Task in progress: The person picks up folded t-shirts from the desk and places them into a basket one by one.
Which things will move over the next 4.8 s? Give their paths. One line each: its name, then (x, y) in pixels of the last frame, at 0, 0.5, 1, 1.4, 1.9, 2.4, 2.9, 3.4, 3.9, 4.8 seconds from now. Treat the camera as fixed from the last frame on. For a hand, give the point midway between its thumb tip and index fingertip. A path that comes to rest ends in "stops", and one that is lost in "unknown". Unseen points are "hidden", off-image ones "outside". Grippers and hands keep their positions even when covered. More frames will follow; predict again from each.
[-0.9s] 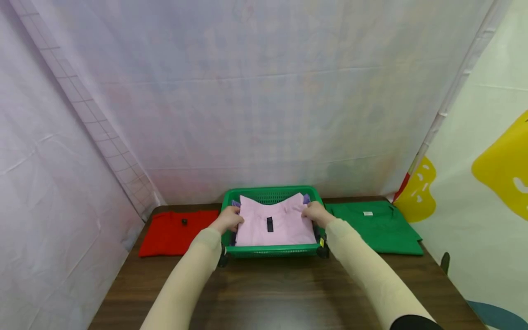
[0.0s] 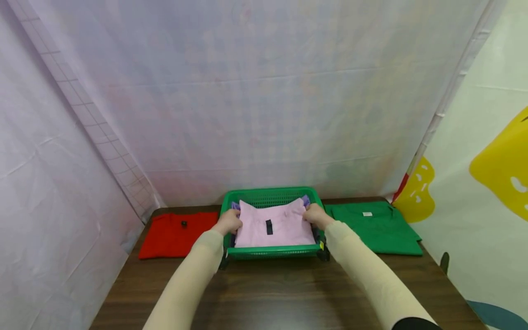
left hand: (248, 216) (248, 214) (252, 220) (252, 224) (253, 223) (256, 225) (257, 226) (243, 211) (201, 210) (182, 245)
right hand: (314, 215) (315, 214) (312, 212) (310, 214) (306, 217) (306, 217) (307, 217) (293, 208) (251, 209) (212, 263)

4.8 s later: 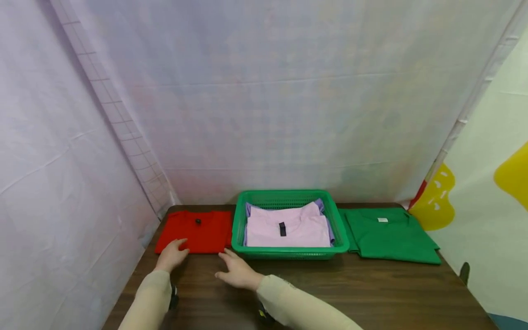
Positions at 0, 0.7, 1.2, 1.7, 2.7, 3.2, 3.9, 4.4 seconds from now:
red folded t-shirt: (196, 232) (196, 232) (196, 236) (196, 241) (197, 245) (198, 248) (197, 253) (197, 255)
left hand: (197, 242) (201, 250) (201, 255) (201, 260) (201, 265) (201, 269) (201, 275) (200, 276)
right hand: (226, 261) (230, 261) (231, 264) (224, 268) (228, 275) (229, 279) (230, 286) (229, 286)

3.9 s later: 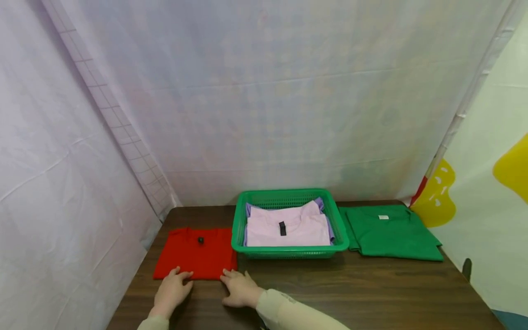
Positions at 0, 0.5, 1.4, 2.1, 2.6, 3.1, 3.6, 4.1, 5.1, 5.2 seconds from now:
red folded t-shirt: (197, 253) (197, 256) (197, 255) (198, 257) (197, 262) (197, 266) (197, 271) (198, 277) stops
left hand: (202, 275) (201, 277) (196, 263) (196, 266) (195, 272) (195, 277) (196, 282) stops
right hand: (231, 286) (230, 286) (231, 275) (232, 279) (232, 284) (233, 290) (233, 296) (234, 300) (230, 291) (229, 291)

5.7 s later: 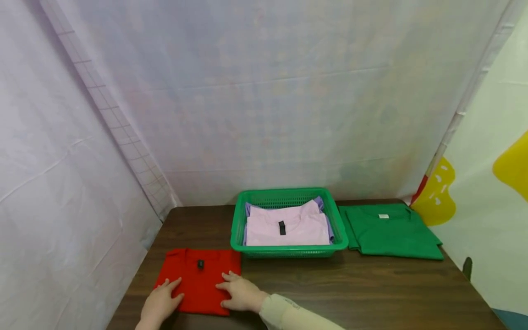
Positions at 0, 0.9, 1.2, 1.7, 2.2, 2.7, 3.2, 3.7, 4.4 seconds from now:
red folded t-shirt: (199, 280) (202, 289) (204, 291) (208, 294) (211, 295) (214, 296) (218, 297) (225, 296) (232, 297)
left hand: (193, 284) (196, 294) (198, 296) (201, 300) (204, 302) (208, 303) (212, 303) (217, 304) (225, 305)
right hand: (228, 293) (232, 302) (235, 304) (238, 307) (243, 309) (246, 309) (250, 310) (257, 310) (265, 309)

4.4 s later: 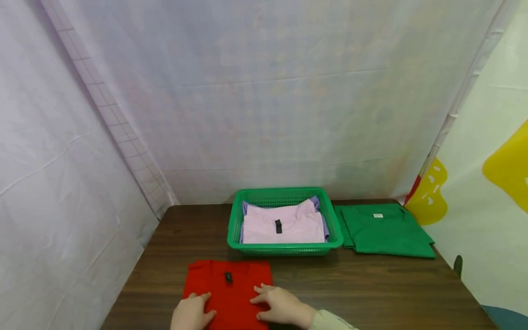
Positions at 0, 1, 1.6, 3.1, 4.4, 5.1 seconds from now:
red folded t-shirt: (229, 294) (242, 295) (249, 295) (267, 296) (280, 296) (281, 296)
left hand: (222, 302) (235, 302) (242, 304) (261, 303) (272, 306) (250, 278)
right hand: (261, 306) (274, 305) (282, 305) (302, 301) (315, 298) (327, 275)

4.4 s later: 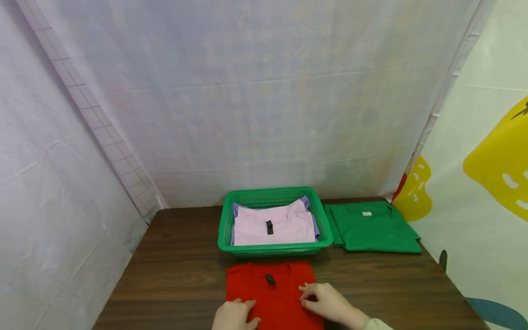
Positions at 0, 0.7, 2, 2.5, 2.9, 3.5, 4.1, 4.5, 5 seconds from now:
left hand: (264, 307) (242, 280) (240, 282) (247, 288) (248, 288) (248, 285) (244, 283) (242, 279) (238, 274)
right hand: (307, 297) (318, 274) (315, 278) (313, 283) (314, 284) (312, 283) (310, 281) (310, 279) (310, 273)

